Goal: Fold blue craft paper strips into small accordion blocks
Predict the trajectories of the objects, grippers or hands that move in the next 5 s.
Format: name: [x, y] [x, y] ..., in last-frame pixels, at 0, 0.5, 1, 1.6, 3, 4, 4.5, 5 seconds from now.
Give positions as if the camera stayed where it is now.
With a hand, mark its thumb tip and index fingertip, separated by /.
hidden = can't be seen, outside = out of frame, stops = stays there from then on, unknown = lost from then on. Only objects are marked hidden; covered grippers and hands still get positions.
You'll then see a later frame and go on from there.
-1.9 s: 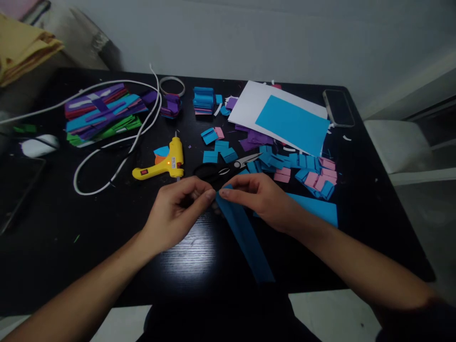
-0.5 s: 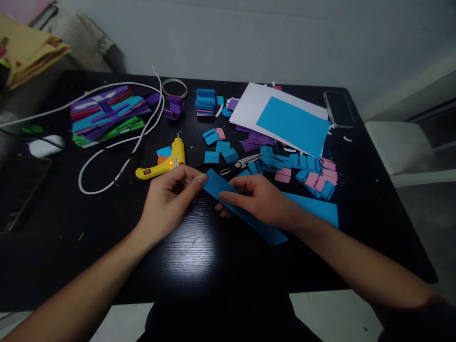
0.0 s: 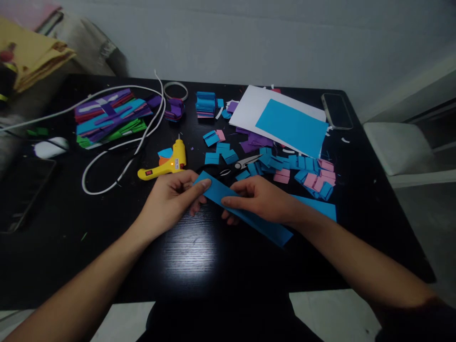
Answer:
long folded blue paper strip: [241, 208] [222, 216] [205, 233] [208, 237] [207, 245] [206, 246] [206, 245] [203, 247]
left hand: [215, 184]/[205, 198] [183, 207]/[179, 219] [228, 236]/[222, 242] [245, 212]/[236, 220] [237, 208]/[234, 216] [235, 209]/[231, 220] [237, 210]/[233, 221] [235, 213]/[230, 223]
right hand: [217, 206]/[222, 209] [248, 227]/[248, 226] [232, 233]/[229, 220] [240, 205]/[245, 197] [237, 212]/[238, 205] [236, 216]/[236, 209] [239, 217]/[238, 211] [237, 219]/[235, 214]

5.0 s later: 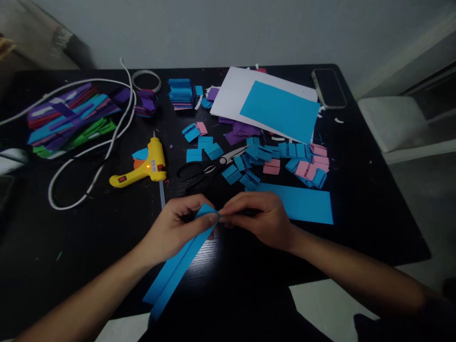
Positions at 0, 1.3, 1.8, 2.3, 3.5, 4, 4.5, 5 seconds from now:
long folded blue paper strip: [182, 259] [188, 260] [186, 256] [197, 233] [192, 236] [199, 217] [205, 215] [198, 217]
left hand: [219, 215]/[215, 226] [221, 212]/[217, 224] [224, 215]/[218, 230] [218, 219]/[211, 231] [217, 219]/[213, 234] [207, 219]/[199, 230] [195, 226]/[202, 218] [198, 235]/[203, 226]
right hand: [220, 222]/[218, 217] [222, 213]/[226, 211] [220, 209]/[225, 214] [221, 210]/[232, 215] [218, 211]/[227, 216] [227, 201]/[228, 190] [218, 222]/[215, 221] [222, 223]/[218, 228]

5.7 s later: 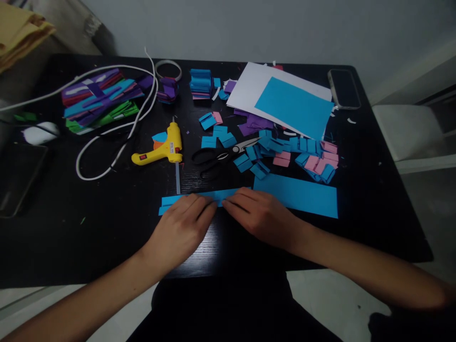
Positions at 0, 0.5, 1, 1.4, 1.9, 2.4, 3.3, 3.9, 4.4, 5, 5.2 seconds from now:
left hand: [212, 210]/[215, 206] [210, 211]/[218, 205] [210, 211]/[219, 207] [211, 211]/[219, 204] [212, 211]/[220, 207] [208, 210]/[219, 204] [210, 211]/[219, 205] [215, 215]/[224, 206] [215, 214]/[225, 206] [209, 221]/[220, 212] [204, 227]/[217, 216]
right hand: [231, 207]/[225, 210] [233, 206]/[223, 207] [232, 207]/[223, 207] [231, 210]/[224, 211] [234, 210]/[221, 203] [231, 207]/[219, 200] [241, 210]/[230, 204] [242, 212]/[230, 198] [252, 209]/[252, 195] [234, 213]/[227, 206] [233, 210]/[229, 212]

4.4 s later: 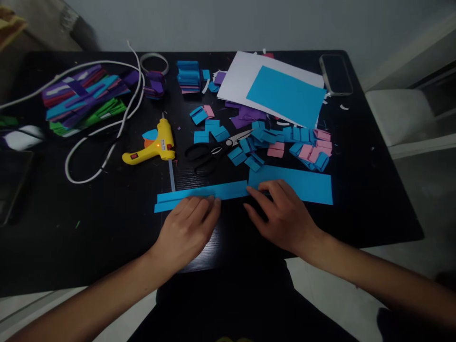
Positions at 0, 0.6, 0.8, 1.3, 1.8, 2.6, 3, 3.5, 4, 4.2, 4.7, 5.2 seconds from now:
long folded blue paper strip: [202, 194] [203, 194] [203, 194] [203, 195] [202, 193] [207, 198] [218, 178] [228, 184] [225, 187] [224, 188] [225, 191] [221, 200]
left hand: [211, 209]/[221, 200] [206, 216]/[216, 207] [201, 222]/[214, 211] [196, 208]/[202, 199] [192, 208]/[201, 203] [198, 202]/[204, 196] [194, 162]/[199, 146] [225, 189]/[224, 177] [222, 189]/[224, 181] [221, 189]/[224, 181] [222, 187]/[223, 183] [222, 189]/[220, 195]
right hand: [248, 201]/[248, 188] [231, 207]/[223, 201] [229, 203]/[226, 206] [221, 200]/[215, 207] [211, 205]/[198, 200] [204, 208]/[200, 177] [212, 195]/[213, 183] [225, 178]/[225, 170] [227, 177]/[226, 174] [228, 175]/[228, 173] [226, 179]/[228, 172] [225, 178]/[227, 179]

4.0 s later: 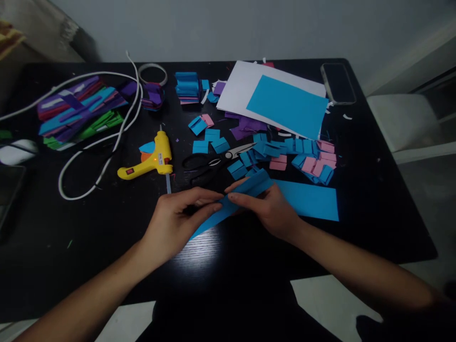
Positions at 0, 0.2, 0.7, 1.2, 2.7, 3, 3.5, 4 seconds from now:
long folded blue paper strip: [225, 206] [225, 207] [225, 209] [221, 219] [216, 220] [213, 224] [210, 236] [224, 237]
left hand: [222, 207]/[225, 199] [221, 207]/[225, 199] [222, 206]/[223, 200] [222, 207]/[220, 212] [223, 208]/[226, 198] [225, 205]/[223, 199] [224, 206]/[223, 212] [225, 211]/[223, 219]
right hand: [228, 196]/[226, 191] [228, 194]/[229, 190] [227, 197]/[229, 188] [226, 196]/[227, 196] [237, 182]/[237, 191] [231, 189]/[233, 199] [243, 173]/[231, 195] [224, 202]/[228, 185]

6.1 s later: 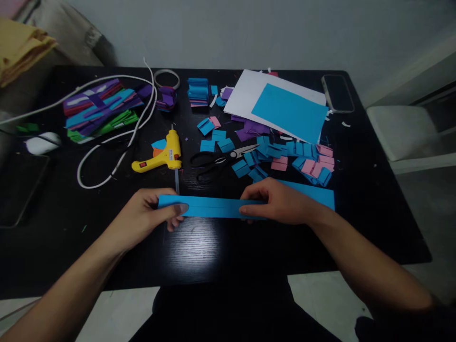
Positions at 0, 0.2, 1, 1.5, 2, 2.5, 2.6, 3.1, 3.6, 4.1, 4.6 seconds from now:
left hand: [191, 207]/[183, 217] [187, 210]/[179, 221] [203, 221]/[212, 213] [202, 221]/[214, 214] [202, 222]/[214, 217] [206, 221]/[216, 216] [207, 222]/[218, 216] [208, 225]/[218, 219] [205, 237]/[217, 218] [206, 236]/[217, 217] [199, 233]/[205, 218]
right hand: [237, 213]/[240, 217] [241, 195]/[235, 188] [227, 213]/[221, 216] [223, 218]/[217, 218] [226, 215]/[224, 219] [227, 216]/[223, 219] [226, 217]/[224, 219] [227, 218]/[223, 217] [231, 217]/[222, 206] [249, 213]/[247, 200] [221, 240]/[219, 216]

